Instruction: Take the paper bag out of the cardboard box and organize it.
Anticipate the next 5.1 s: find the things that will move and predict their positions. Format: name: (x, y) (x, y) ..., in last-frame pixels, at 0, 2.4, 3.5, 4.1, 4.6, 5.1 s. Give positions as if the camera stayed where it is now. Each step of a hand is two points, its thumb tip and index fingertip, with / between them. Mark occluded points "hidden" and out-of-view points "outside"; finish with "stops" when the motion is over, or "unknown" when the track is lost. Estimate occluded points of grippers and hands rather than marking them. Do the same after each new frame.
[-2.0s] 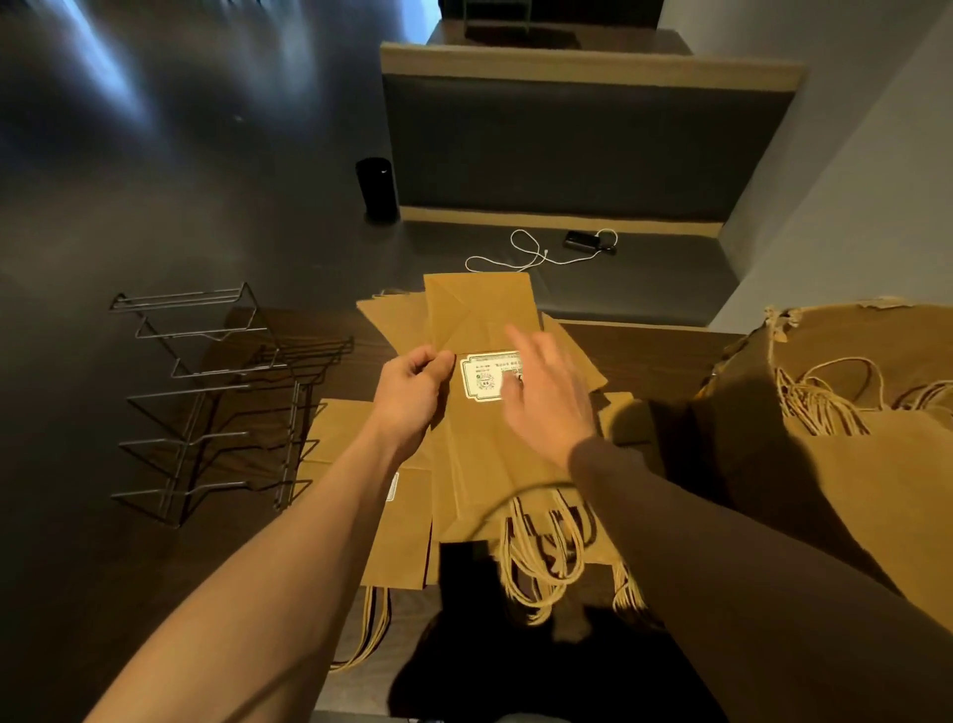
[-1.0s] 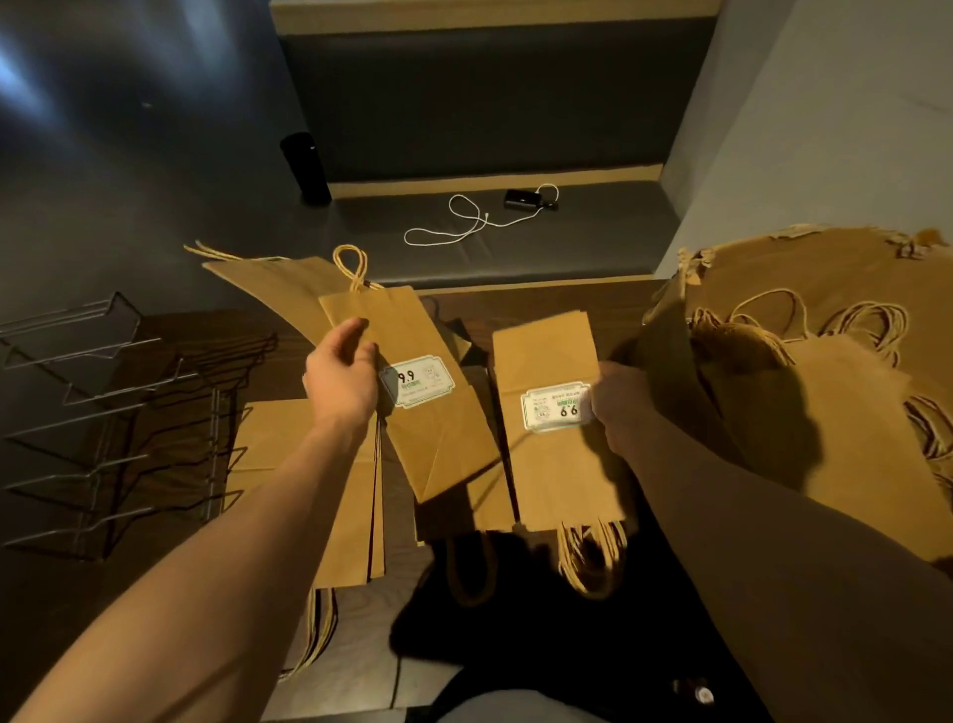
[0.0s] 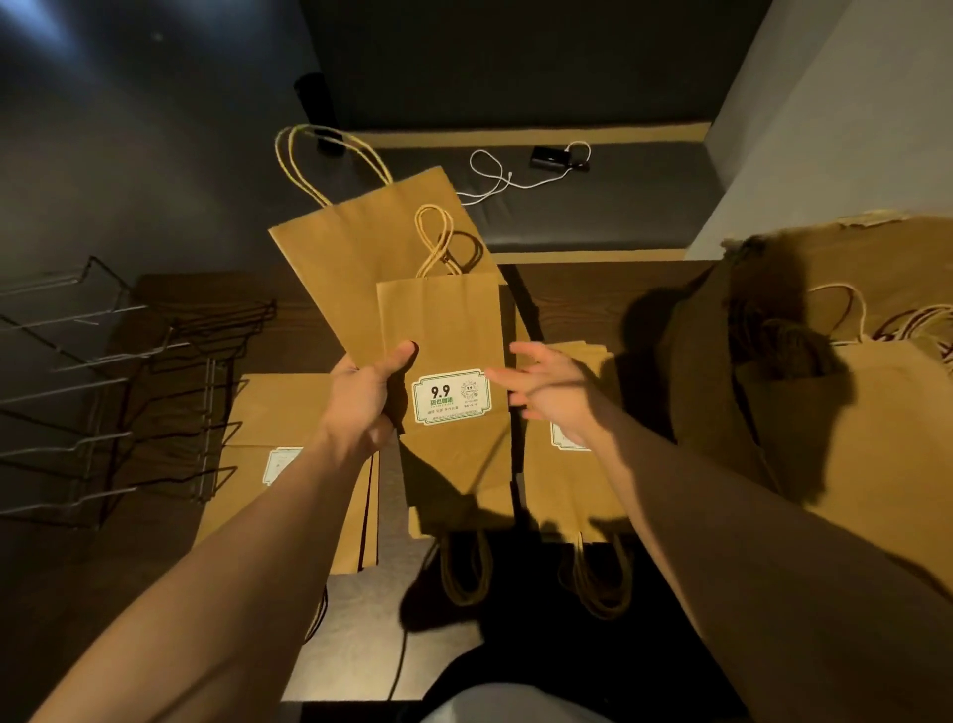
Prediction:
narrow brown paper bag: (447, 400) (584, 422) stops
wide brown paper bag: (365, 268) (418, 391) (329, 461) (326, 469) (327, 466) (309, 443)
stack of narrow paper bags: (447, 460) (447, 460) (447, 460) (447, 460) (447, 460) (436, 443)
left hand: (417, 350)/(403, 345) (341, 370)/(332, 342) (254, 465)/(235, 445) (238, 484)/(226, 442) (257, 477)/(230, 452) (379, 409)/(387, 406)
right hand: (487, 370)/(510, 348) (521, 321)/(495, 355) (361, 452)/(376, 428) (348, 465)/(365, 458) (357, 468)/(374, 451) (470, 389)/(471, 392)

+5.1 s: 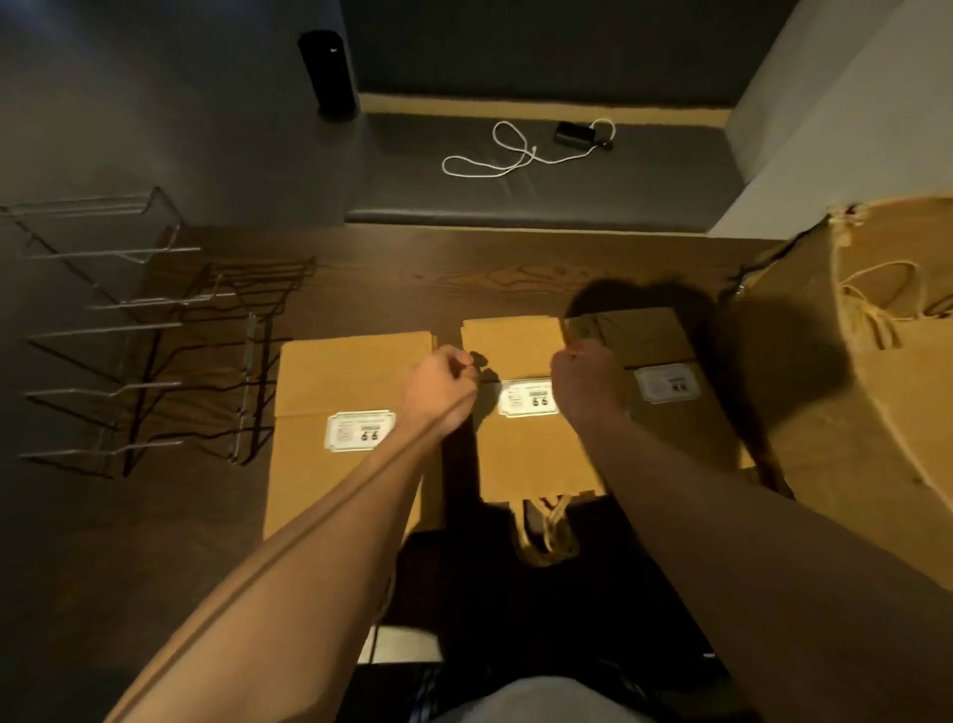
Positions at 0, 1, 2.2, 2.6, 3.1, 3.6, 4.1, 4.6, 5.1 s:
narrow brown paper bag: (664, 395) (647, 401) (641, 408) stops
stack of narrow paper bags: (527, 405) (564, 386) stops
wide brown paper bag: hidden outside (950, 458) (914, 471) outside outside outside (583, 223) (357, 247)
left hand: (469, 369)/(474, 367) (639, 417)/(639, 397) (912, 377)/(874, 379) (882, 395)/(831, 392) (948, 390)/(934, 384) outside (809, 78)/(703, 91) (551, 199)/(485, 209) (463, 291)/(458, 287)
right hand: (563, 352)/(558, 356) (682, 440)/(700, 419) outside (952, 427)/outside outside outside outside (614, 241)/(606, 224) (511, 298)/(495, 257)

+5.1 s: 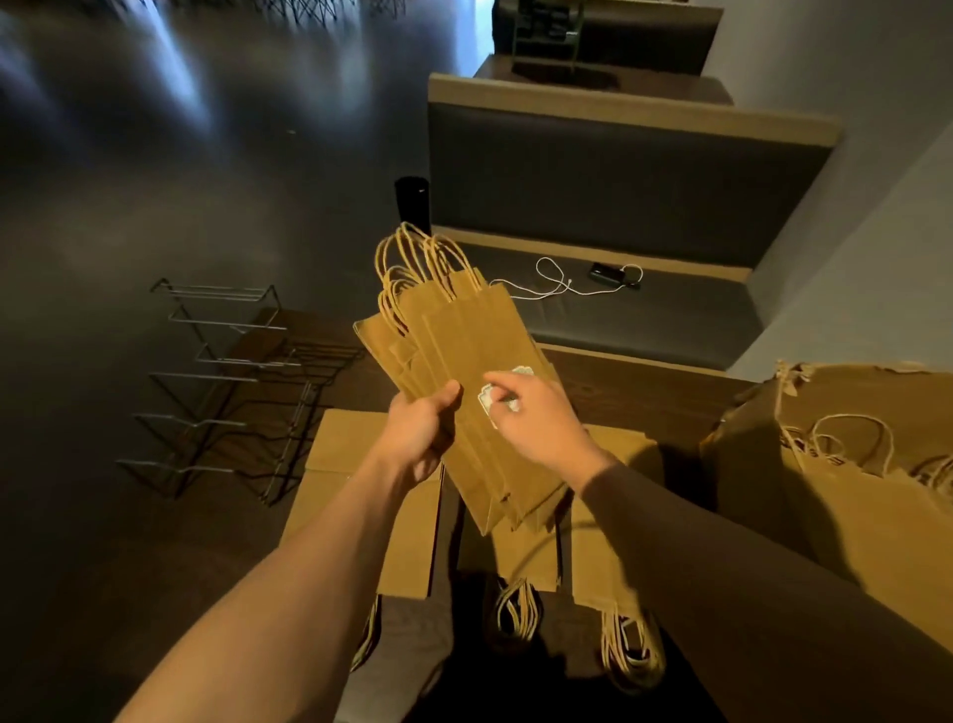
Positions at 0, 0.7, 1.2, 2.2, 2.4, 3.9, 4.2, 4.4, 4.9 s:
bunch of narrow paper bags: (484, 395) (503, 424) (526, 411) (508, 432) (509, 404) (524, 527) stops
bunch of narrow paper bags: (432, 358) (425, 405) (431, 429) (436, 383) (436, 381) (424, 438) (448, 448) (465, 452) (525, 453)
wide brown paper bag: (384, 346) (355, 376) (362, 374) hidden hidden (494, 403) (511, 411) (500, 369) (416, 377)
left hand: (457, 387)/(456, 384) (432, 409)/(417, 403) (404, 385)/(407, 397) (477, 425)/(475, 402) (468, 423)/(464, 393) (384, 405)/(389, 381) (419, 411)/(375, 392) (439, 410)/(406, 404) (462, 409)/(444, 397)
right hand: (490, 397)/(485, 365) (514, 420)/(517, 401) (546, 416)/(548, 409) (477, 407)/(466, 397) (485, 381)/(535, 346) (554, 444)/(554, 455) (515, 385)/(522, 413) (476, 424)/(504, 437) (531, 438)/(536, 426)

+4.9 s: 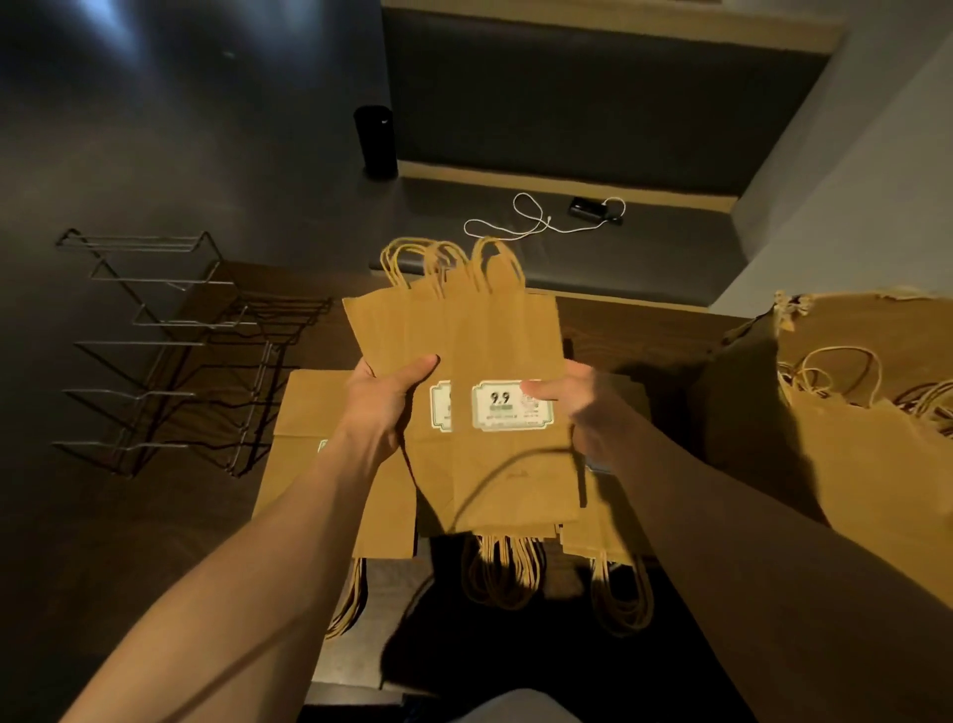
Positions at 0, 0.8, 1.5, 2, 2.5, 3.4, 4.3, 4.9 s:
bunch of narrow paper bags: (509, 405) (562, 370) (538, 323) (584, 372) (619, 478) (607, 457) stops
wide brown paper bag: (384, 328) (517, 314) (447, 307) (485, 292) (554, 367) (458, 337) (456, 428) (379, 432)
narrow brown paper bag: hidden hidden hidden (447, 322) (502, 383) (380, 352) (390, 464) (359, 486)
left hand: (438, 361)/(418, 349) (421, 328)/(447, 318) (493, 363)/(481, 344) (417, 302)/(405, 277) (459, 344)/(452, 329) (343, 311)/(297, 315) (360, 406)/(370, 375) (300, 442)/(285, 437)
right hand: (515, 389)/(520, 374) (565, 337)/(539, 336) (582, 330)/(582, 324) (627, 376)/(620, 374) (636, 435)/(635, 436) (524, 349)/(517, 311) (454, 359)/(438, 325) (399, 445)/(432, 435)

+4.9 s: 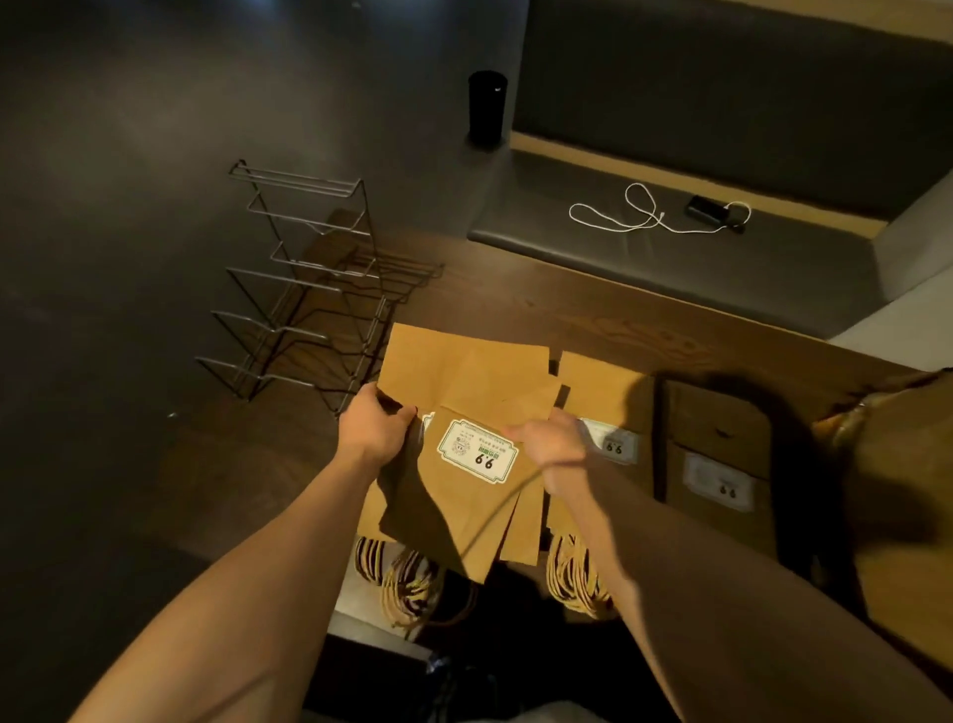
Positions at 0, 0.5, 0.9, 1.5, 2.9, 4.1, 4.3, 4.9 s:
wide brown paper bag: (484, 410) (439, 418) (429, 410) (446, 411) stops
narrow brown paper bag: (474, 462) (449, 447) (499, 436) (582, 418) (608, 475) stops
left hand: (410, 405)/(394, 396) (402, 423)/(374, 392) (397, 431)/(390, 402) (535, 407)/(535, 404) (808, 357)/(831, 363) outside/(952, 535) outside outside
right hand: (506, 428)/(535, 424) (477, 426)/(508, 432) unknown

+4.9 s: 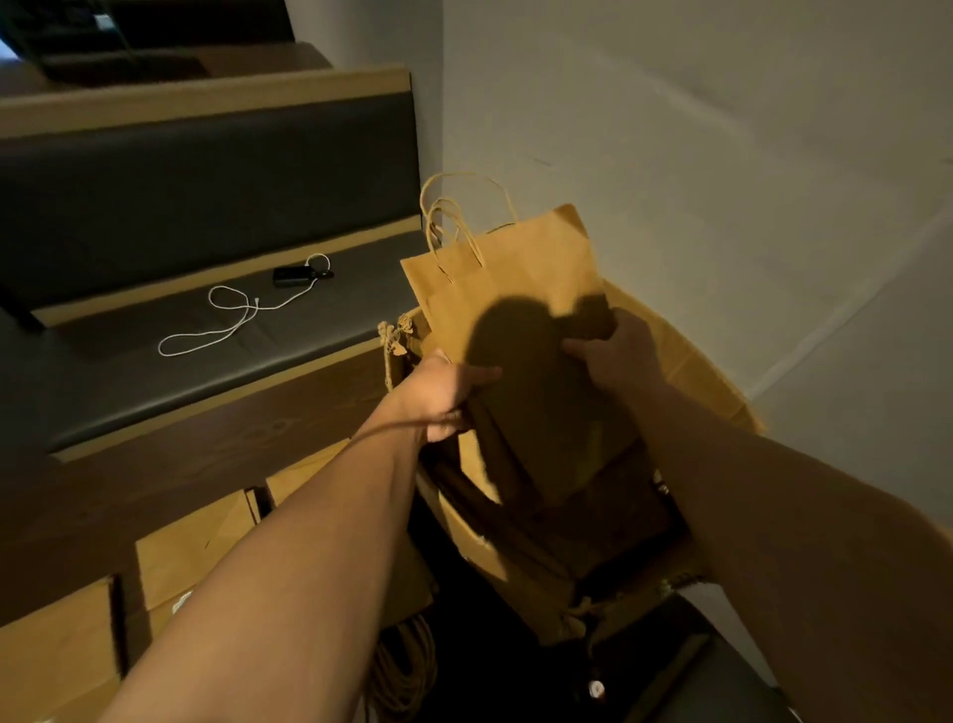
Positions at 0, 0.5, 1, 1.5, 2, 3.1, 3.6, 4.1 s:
wide brown paper bag: (529, 350) (319, 282) outside outside outside outside outside outside
narrow brown paper bag: hidden (275, 323) (105, 412) outside outside outside outside outside
left hand: (505, 372)/(507, 369) (324, 330)/(308, 314) (28, 407)/(37, 400) outside outside outside outside outside
right hand: (562, 335)/(586, 319) (390, 268)/(405, 238) (67, 397)/(34, 372) (53, 516)/(137, 429) (107, 473)/(41, 447) outside (90, 623)/(113, 596) outside

